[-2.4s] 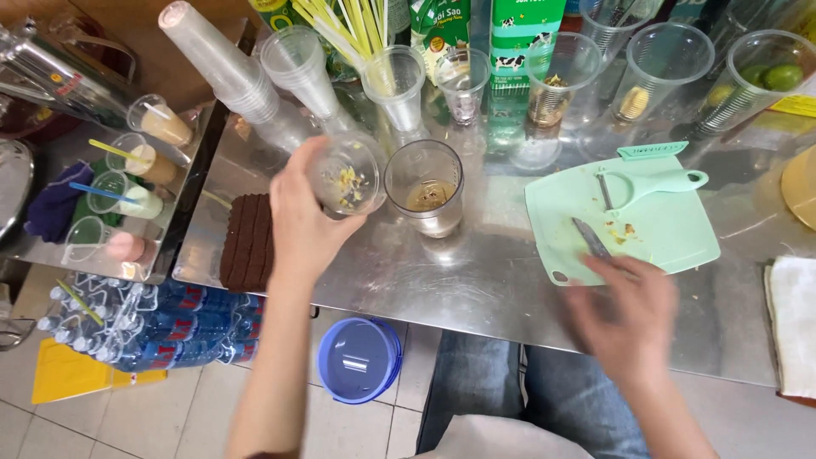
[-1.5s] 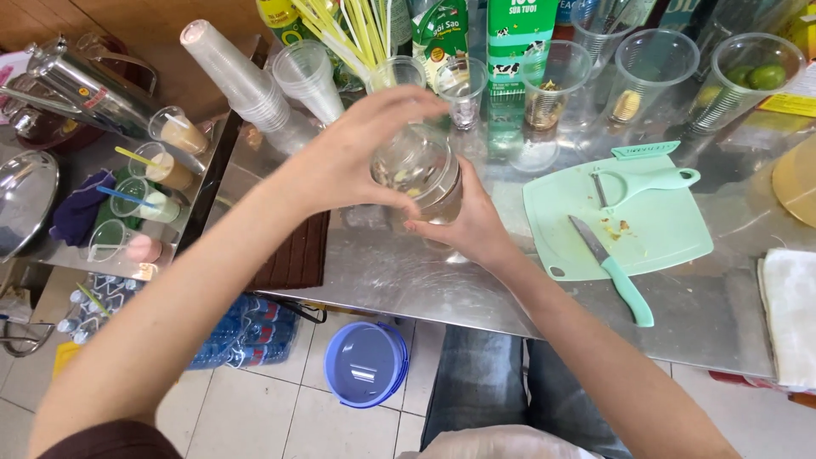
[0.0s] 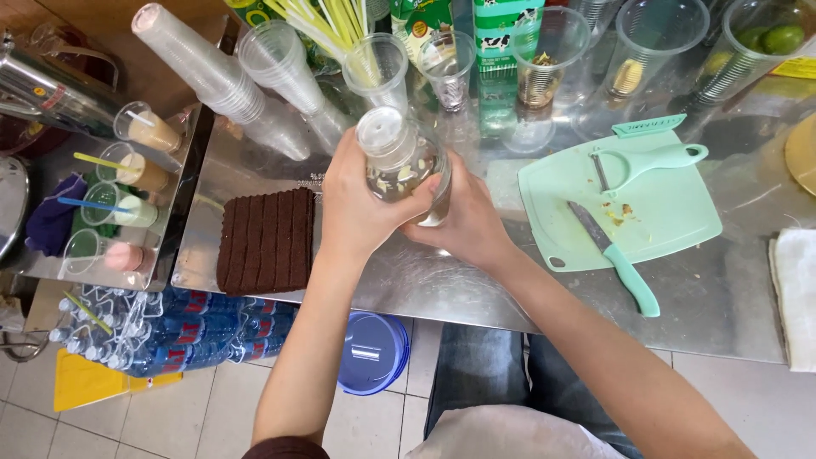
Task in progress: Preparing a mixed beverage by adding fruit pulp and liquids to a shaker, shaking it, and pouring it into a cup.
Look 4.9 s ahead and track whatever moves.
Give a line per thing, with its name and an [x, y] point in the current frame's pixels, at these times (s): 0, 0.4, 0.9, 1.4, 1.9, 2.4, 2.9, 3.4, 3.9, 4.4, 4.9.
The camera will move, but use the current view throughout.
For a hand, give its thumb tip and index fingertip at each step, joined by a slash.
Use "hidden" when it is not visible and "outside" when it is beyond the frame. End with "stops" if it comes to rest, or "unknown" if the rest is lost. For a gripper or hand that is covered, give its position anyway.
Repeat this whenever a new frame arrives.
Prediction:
clear plastic shaker body: [425, 198] [422, 203] [423, 212] [424, 213] [428, 211] [423, 210] [420, 204] [419, 205] [420, 204] [411, 205] [411, 208]
small clear shaker cap: [384, 133] [383, 127] [383, 130] [380, 122] [385, 92] [458, 97] [455, 118] [458, 119] [456, 120] [449, 121] [447, 123]
left hand: [432, 182]/[387, 127] [441, 190]/[360, 102] [435, 193]/[377, 127] [431, 188]/[371, 127] [431, 179]/[377, 119] [426, 172]/[379, 119] [441, 227]/[375, 119] [432, 204]/[361, 115] [443, 208]/[378, 125] [438, 204]/[372, 134] [436, 202]/[370, 135]
right hand: [403, 229]/[432, 153] [442, 199]/[445, 113] [372, 166]/[376, 115] [376, 155]/[356, 95] [370, 123]/[364, 71] [482, 92]/[464, 80] [475, 112]/[461, 101] [480, 114]/[466, 103] [472, 116]/[460, 100] [464, 116]/[453, 109] [461, 117]/[447, 116]

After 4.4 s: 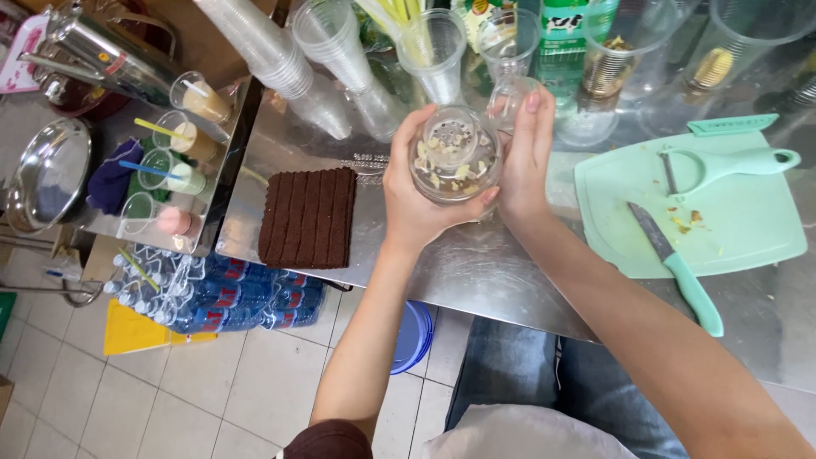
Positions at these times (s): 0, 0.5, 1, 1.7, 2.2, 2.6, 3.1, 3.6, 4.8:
clear plastic shaker body: [464, 191] [464, 194] [465, 204] [474, 205] [470, 199] [489, 203] [619, 220] [696, 228] [758, 294]
clear domed shaker strainer lid: [454, 152] [453, 151] [453, 156] [450, 161] [446, 157] [488, 145] [714, 105] [787, 124] outside
small clear shaker cap: [513, 103] [511, 106] [509, 104] [457, 116] [449, 137] [482, 100] [749, 68] outside outside
left hand: [494, 192]/[431, 113] [492, 189]/[429, 114] [488, 201]/[427, 117] [476, 193]/[432, 115] [483, 217]/[417, 133] [436, 217]/[436, 147] [382, 232]/[420, 197] [411, 223]/[439, 213] [424, 230]/[444, 220]
right hand: [530, 99]/[517, 91] [528, 100]/[510, 98] [517, 93]/[506, 86] [440, 137]/[423, 79] [440, 195]/[435, 104] [448, 200]/[521, 95] [767, 136]/[643, 110] outside/[704, 129] outside/[757, 186]

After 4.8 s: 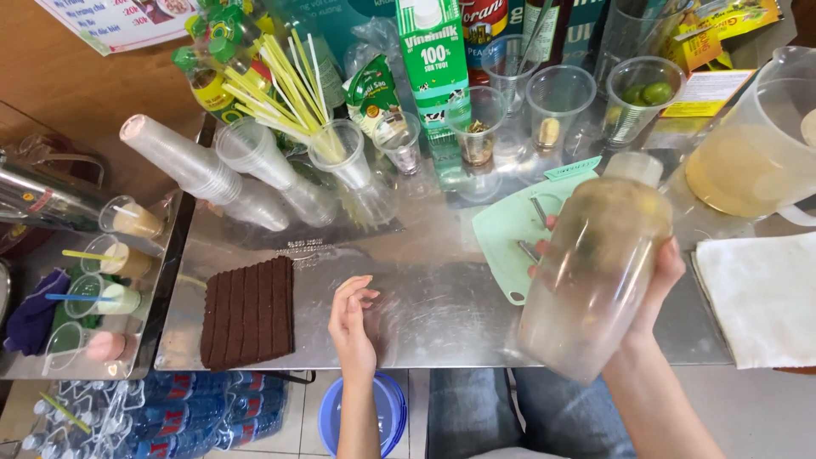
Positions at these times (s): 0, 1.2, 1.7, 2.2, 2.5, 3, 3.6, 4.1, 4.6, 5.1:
clear plastic shaker body: [589, 291] [581, 263] [574, 283] [602, 254] [572, 293] [645, 168] [649, 203] [571, 305] [605, 270] [605, 298]
clear domed shaker strainer lid: [622, 201] [620, 181] [616, 198] [635, 178] [608, 206] [752, 31] [691, 136] [605, 206] [626, 197] [638, 223]
small clear shaker cap: [632, 171] [629, 161] [627, 170] [648, 157] [619, 175] outside [703, 116] [617, 174] [634, 173] hidden
left hand: [352, 298]/[369, 286] [363, 297]/[373, 284] [365, 295]/[374, 285] [372, 294]/[379, 291] [373, 293]/[377, 285] [376, 294]/[378, 285] [379, 294]/[382, 285] stops
right hand: [671, 237]/[569, 214] [661, 200]/[572, 195] [648, 229]/[575, 203] [681, 199]/[583, 193] [643, 244]/[559, 213] [741, 115]/[662, 60] [770, 151]/[655, 114] [662, 250]/[547, 222] [681, 217]/[587, 197] [668, 267]/[590, 208]

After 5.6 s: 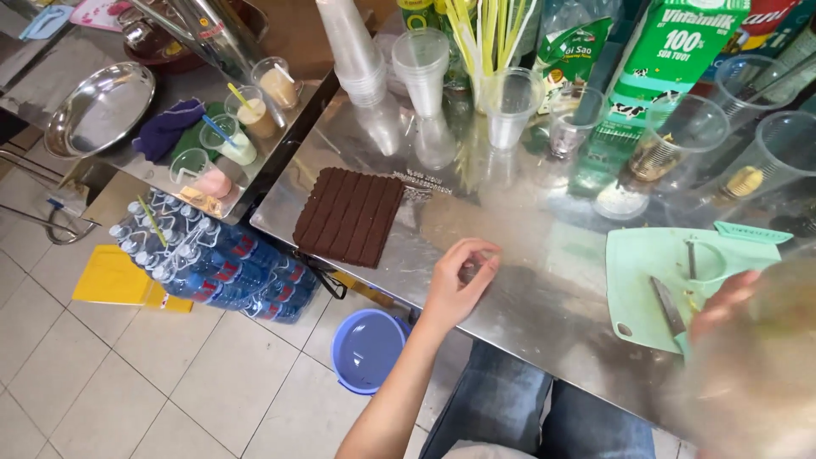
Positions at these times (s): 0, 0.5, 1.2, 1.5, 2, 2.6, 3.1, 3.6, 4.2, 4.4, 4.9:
clear plastic shaker body: [759, 376] [735, 386] [711, 375] [725, 376] [723, 386] [705, 380] [746, 393] [713, 362] [723, 352] [720, 352] [708, 348]
clear domed shaker strainer lid: hidden hidden outside outside [782, 315] outside [775, 291] outside outside outside [779, 277]
small clear shaker cap: hidden hidden hidden hidden hidden outside [779, 259] outside outside outside [807, 256]
right hand: [776, 304]/[764, 272] [808, 321]/[763, 293] outside/[783, 292] outside/[744, 289] outside/[703, 289] outside/[758, 303] outside/[712, 289] outside/[783, 316] [771, 374]/outside [766, 375]/outside outside/[706, 272]

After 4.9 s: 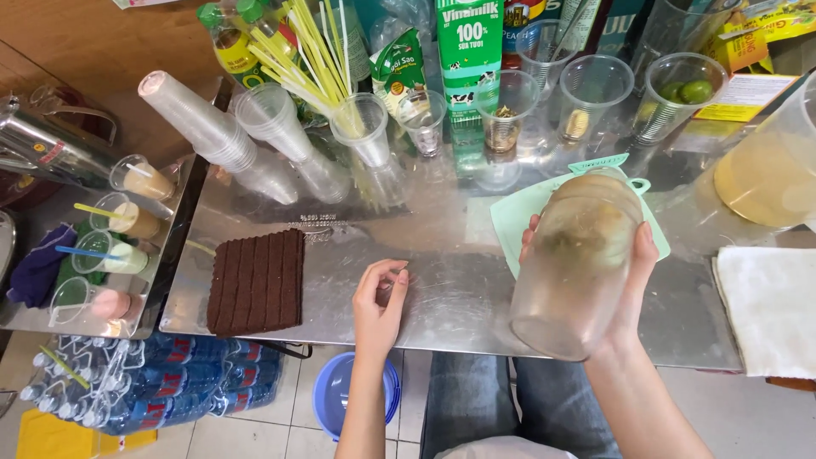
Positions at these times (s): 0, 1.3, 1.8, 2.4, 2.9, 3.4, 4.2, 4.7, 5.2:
clear plastic shaker body: [571, 280] [450, 275] [443, 257] [442, 263] [438, 265] [431, 259] [431, 255] stops
clear domed shaker strainer lid: [594, 201] [446, 253] [431, 232] [435, 239] [432, 239] [423, 233] [425, 233] [433, 234] [439, 239]
small clear shaker cap: [604, 177] [445, 242] [425, 210] [429, 213] [422, 203] [395, 213] [367, 224] stops
plastic cup of tan drink with yellow straw: [126, 218] [126, 218] [126, 218] [126, 218] [126, 218] [126, 218] [126, 218] [111, 208] [121, 209]
left hand: [405, 272]/[405, 267] [369, 267]/[367, 250] [444, 245]/[430, 191] [462, 213]/[440, 206] [445, 195]/[417, 200] [334, 190]/[341, 181] [210, 209]/[198, 210] [131, 218]/[133, 213] [124, 214]/[132, 221]
right hand: [645, 220]/[552, 216] [426, 306]/[477, 216] [413, 291]/[455, 200] [403, 290]/[453, 204] [394, 292]/[451, 195] [403, 286]/[457, 200] [404, 286]/[460, 197] [412, 286]/[461, 204] [413, 287]/[465, 204]

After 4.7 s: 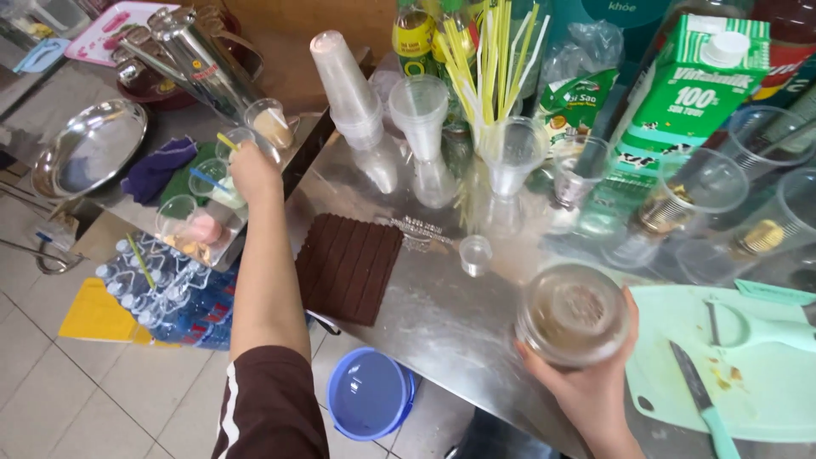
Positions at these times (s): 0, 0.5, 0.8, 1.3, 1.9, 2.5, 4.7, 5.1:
clear plastic shaker body: [566, 329] [565, 329] [564, 326] [568, 328] [647, 341] [769, 343] [737, 415] [613, 419]
clear domed shaker strainer lid: [575, 312] [577, 318] [574, 314] [573, 311] [652, 320] [782, 317] outside [681, 441]
plastic cup of tan drink with yellow straw: [240, 145] [245, 147] [247, 141] [225, 112] [465, 221] [561, 285] [553, 275] [553, 275]
plastic cup of tan drink with white straw: [270, 124] [270, 124] [270, 124] [270, 124] [270, 124] [270, 124] [367, 169] [456, 208]
left hand: [252, 160]/[255, 155] [246, 152]/[250, 161] [248, 145]/[251, 152] [228, 113]/[231, 118] [450, 240]/[454, 236] [549, 306]/[552, 297] [356, 178]/[346, 169] [445, 226]/[441, 211]
right hand: [526, 356]/[627, 295] [524, 356]/[629, 295] [522, 355]/[626, 292] [522, 362]/[627, 287] [581, 360]/[719, 291] [689, 361]/outside outside/[701, 415] [587, 452]/[693, 391]

